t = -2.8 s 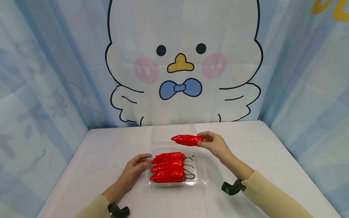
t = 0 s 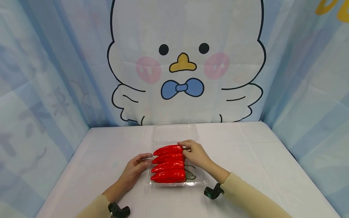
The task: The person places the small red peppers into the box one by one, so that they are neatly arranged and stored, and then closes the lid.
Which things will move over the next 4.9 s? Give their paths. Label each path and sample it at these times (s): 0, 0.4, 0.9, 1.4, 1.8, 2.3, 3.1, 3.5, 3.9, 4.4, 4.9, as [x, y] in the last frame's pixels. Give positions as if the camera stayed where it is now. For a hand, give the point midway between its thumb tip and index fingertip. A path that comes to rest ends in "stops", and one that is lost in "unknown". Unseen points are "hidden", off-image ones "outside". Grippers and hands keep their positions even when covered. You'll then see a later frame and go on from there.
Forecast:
left hand: [152, 158] [152, 158] [152, 158] [151, 155] [150, 152] [152, 144] [153, 142] [153, 142] [152, 143] [151, 146] [152, 151]
right hand: [182, 147] [183, 146] [188, 143] [198, 139] [200, 142] [199, 142] [199, 140] [198, 141] [198, 141] [200, 143] [202, 146]

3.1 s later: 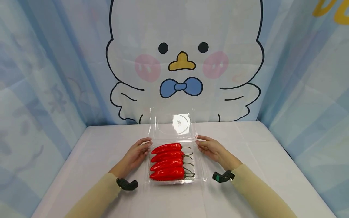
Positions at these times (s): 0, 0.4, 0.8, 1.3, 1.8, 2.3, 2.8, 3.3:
small red pepper: [167, 148] [167, 148] [167, 148] [167, 148] [167, 148] [167, 148] [167, 148] [169, 136]
clear plastic clamshell box: [174, 154] [175, 153] [175, 155] [175, 160] [176, 162] [175, 162] [176, 162] [176, 148]
left hand: [151, 141] [151, 141] [151, 141] [150, 145] [151, 149] [149, 167] [149, 183] [154, 165]
right hand: [197, 139] [197, 139] [197, 140] [198, 142] [200, 145] [205, 169] [205, 180] [203, 163]

